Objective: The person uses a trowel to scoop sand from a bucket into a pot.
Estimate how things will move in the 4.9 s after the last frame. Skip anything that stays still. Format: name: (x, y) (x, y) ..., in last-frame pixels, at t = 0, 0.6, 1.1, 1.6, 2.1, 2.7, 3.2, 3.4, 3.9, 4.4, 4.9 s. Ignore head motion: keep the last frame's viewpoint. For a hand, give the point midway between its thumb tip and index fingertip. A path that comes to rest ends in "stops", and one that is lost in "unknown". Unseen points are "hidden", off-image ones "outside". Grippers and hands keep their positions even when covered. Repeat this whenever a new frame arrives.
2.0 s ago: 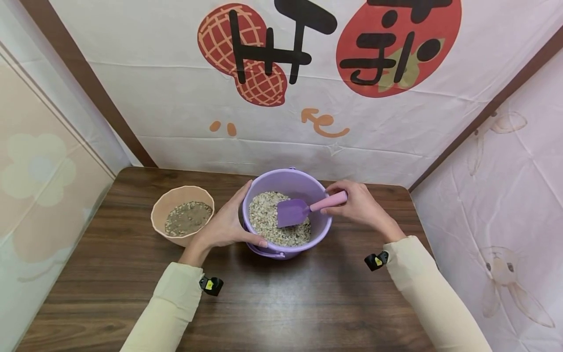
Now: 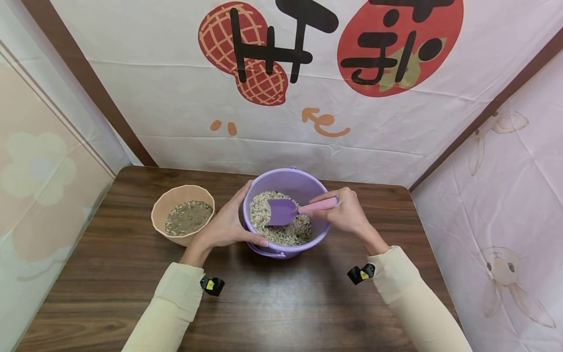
purple trowel with pink handle: (296, 210) (291, 207) (296, 206) (310, 207) (316, 212) (316, 211) (315, 210) (310, 208) (270, 202) (234, 202) (215, 200)
left hand: (249, 209) (248, 209) (249, 209) (248, 209) (246, 208) (175, 203) (162, 213) stops
right hand: (295, 210) (293, 208) (300, 208) (315, 211) (322, 214) (322, 213) (320, 212) (315, 210) (277, 204) (238, 201) (216, 197)

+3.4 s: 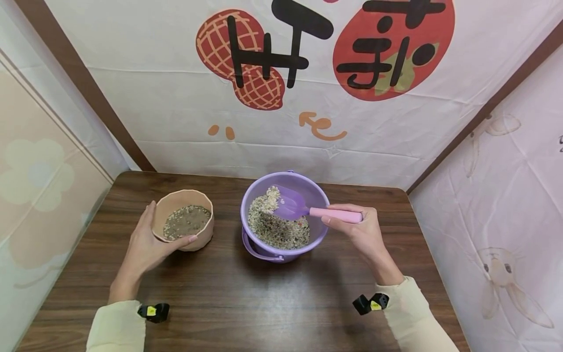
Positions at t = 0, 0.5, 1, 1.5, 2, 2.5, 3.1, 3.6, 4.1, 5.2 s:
purple trowel with pink handle: (307, 210) (268, 205) (232, 205) (213, 204) (203, 209) (197, 212) (206, 207) (221, 202) (261, 197) (311, 212)
right hand: (312, 213) (275, 207) (236, 204) (214, 201) (197, 206) (193, 209) (201, 205) (222, 200) (265, 200) (315, 216)

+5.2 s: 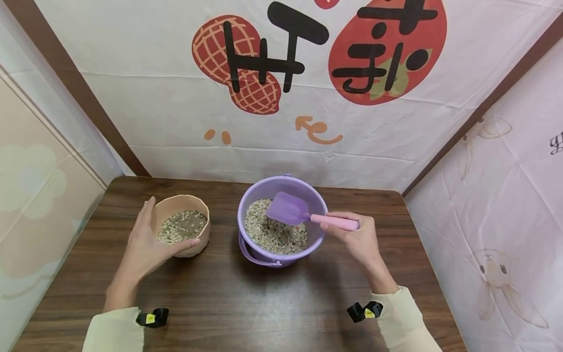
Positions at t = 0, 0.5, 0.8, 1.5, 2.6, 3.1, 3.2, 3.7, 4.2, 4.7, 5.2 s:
purple trowel with pink handle: (309, 216) (309, 216) (310, 215) (313, 215) (297, 218) (290, 215) (289, 215) (288, 213) (297, 211) (308, 212) (308, 212)
left hand: (164, 218) (232, 223) (243, 224) (244, 222) unknown
right hand: (312, 219) (312, 219) (312, 218) (310, 215) (294, 216) (289, 215) (288, 214) (290, 213) (302, 211) (313, 214) (313, 215)

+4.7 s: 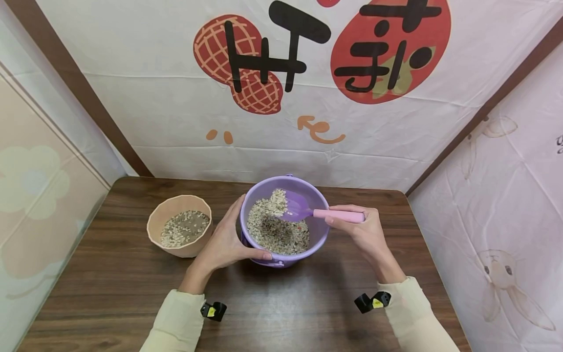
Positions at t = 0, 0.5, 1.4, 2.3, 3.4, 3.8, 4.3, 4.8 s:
purple trowel with pink handle: (311, 212) (311, 212) (307, 213) (306, 213) (236, 209) (210, 209) (199, 208) (198, 207)
right hand: (316, 214) (315, 215) (313, 214) (312, 215) (241, 209) (213, 206) (192, 207) (192, 204)

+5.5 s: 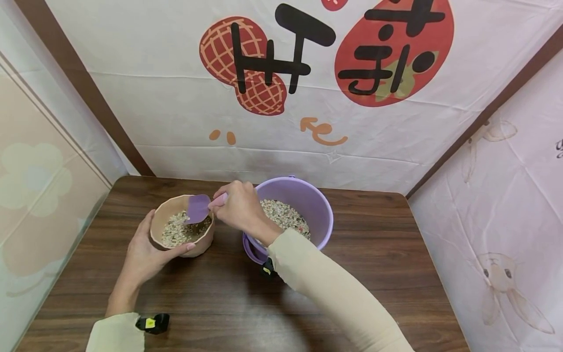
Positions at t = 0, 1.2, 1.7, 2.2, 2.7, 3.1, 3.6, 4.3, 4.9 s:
purple trowel with pink handle: (207, 205) (236, 198) (274, 202) (304, 207) (314, 218) (315, 220) (315, 220) (319, 226) (314, 231)
right hand: (200, 203) (237, 199) (276, 204) (308, 210) (319, 221) (319, 222) (319, 223) (318, 227) (309, 230)

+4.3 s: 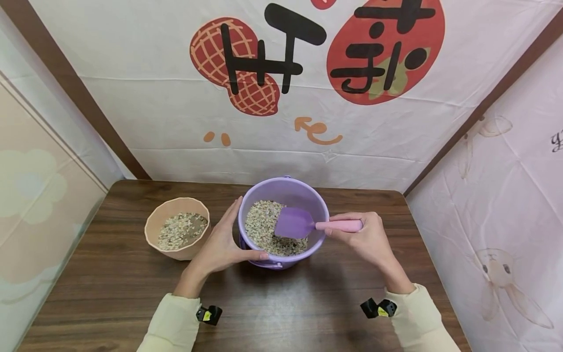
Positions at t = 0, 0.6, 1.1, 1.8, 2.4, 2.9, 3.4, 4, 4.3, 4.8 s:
purple trowel with pink handle: (314, 226) (309, 231) (301, 232) (293, 231) (290, 227) (289, 222) (296, 216) stops
right hand: (312, 226) (304, 230) (295, 231) (290, 229) (288, 226) (291, 219) (301, 215) stops

